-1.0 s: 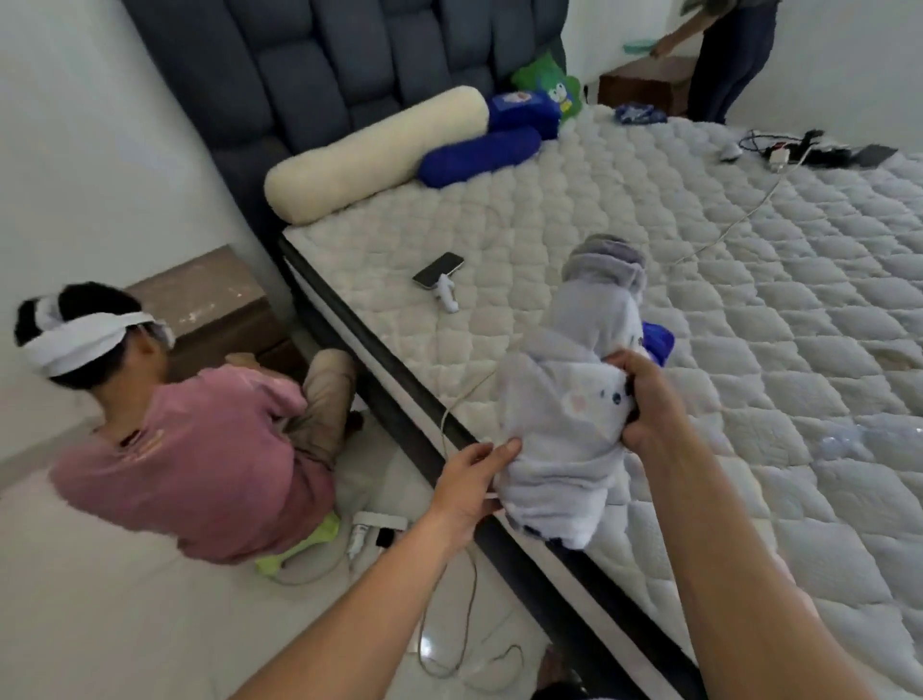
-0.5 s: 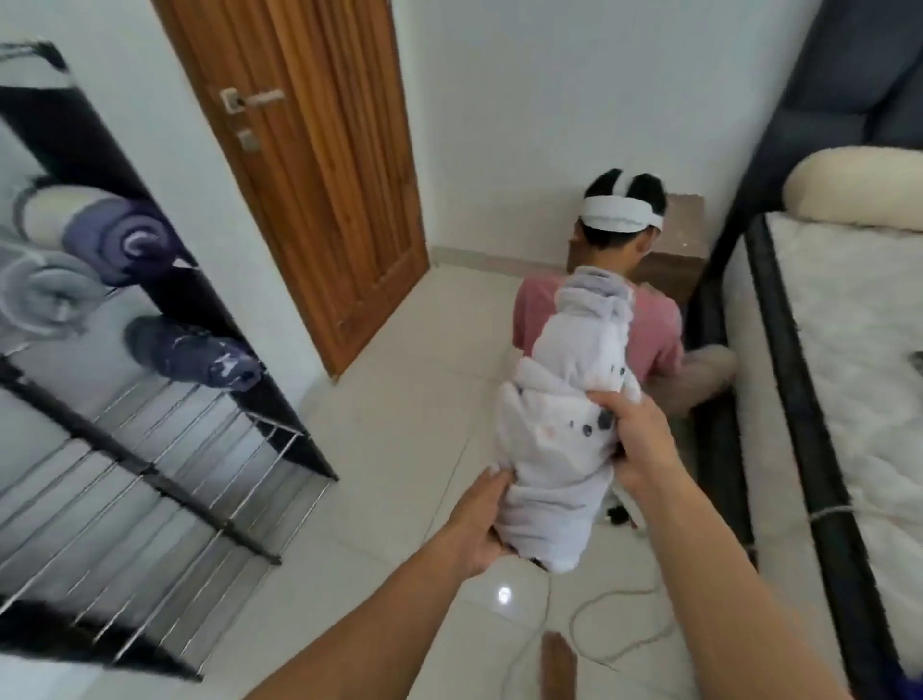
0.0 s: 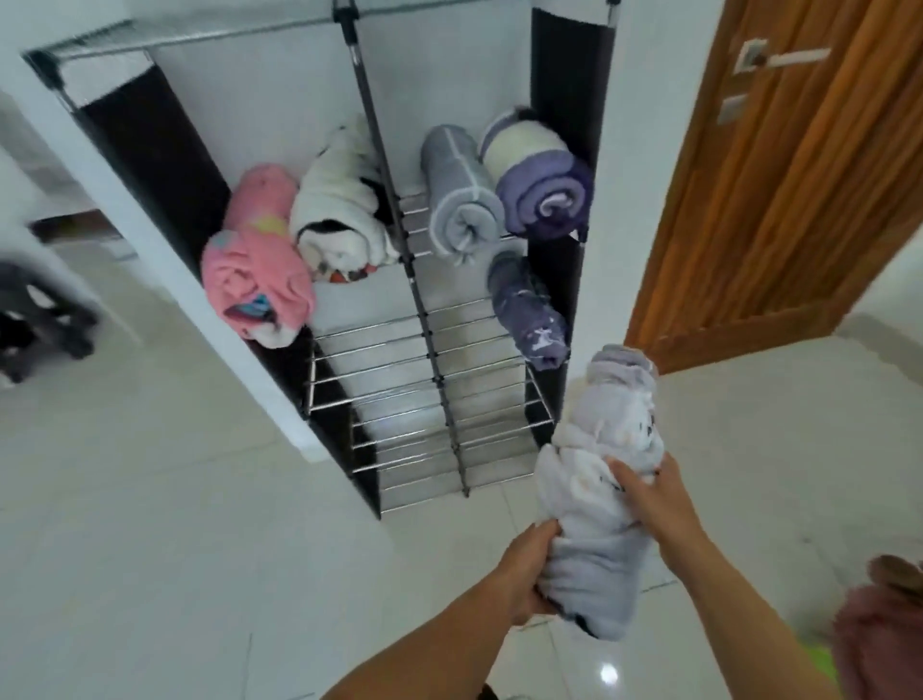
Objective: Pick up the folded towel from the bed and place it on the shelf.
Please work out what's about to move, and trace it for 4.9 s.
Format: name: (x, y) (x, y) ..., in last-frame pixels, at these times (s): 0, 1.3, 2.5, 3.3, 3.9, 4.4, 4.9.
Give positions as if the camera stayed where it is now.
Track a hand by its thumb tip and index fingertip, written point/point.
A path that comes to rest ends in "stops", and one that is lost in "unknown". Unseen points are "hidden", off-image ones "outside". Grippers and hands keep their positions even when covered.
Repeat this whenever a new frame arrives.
light gray rolled towel: (600, 491) (450, 351) hidden hidden hidden hidden hidden
left hand: (569, 528)/(586, 554) (462, 361)/(438, 347) outside unknown
right hand: (605, 462)/(626, 445) (469, 342)/(478, 331) unknown

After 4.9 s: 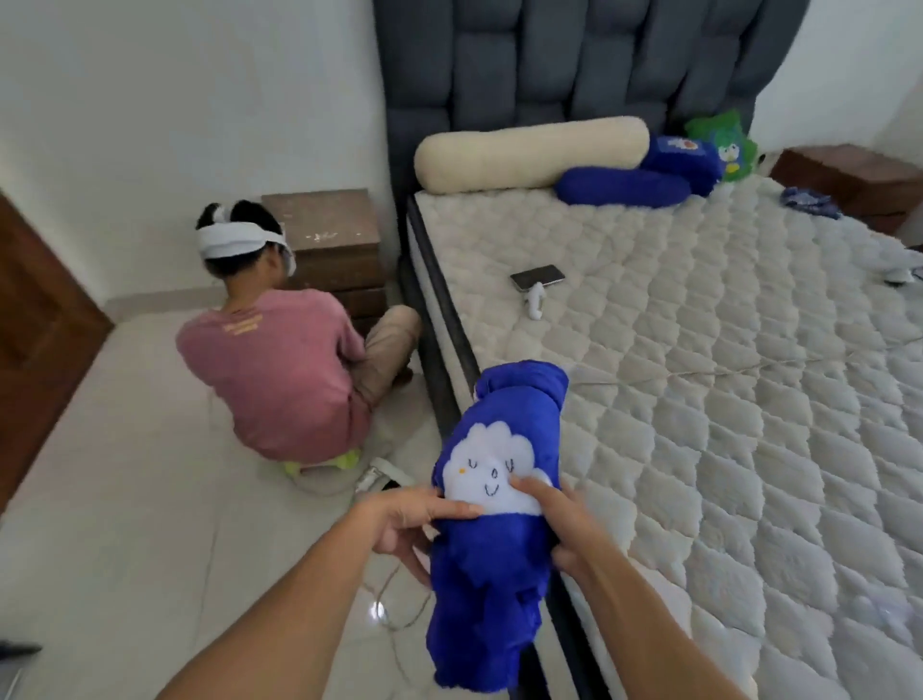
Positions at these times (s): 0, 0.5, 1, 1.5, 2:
blue rolled towel with cloud face: (498, 512) outside outside outside outside
left hand: (484, 520)/(474, 510) outside outside outside outside
right hand: (505, 484)/(514, 469) outside outside unknown

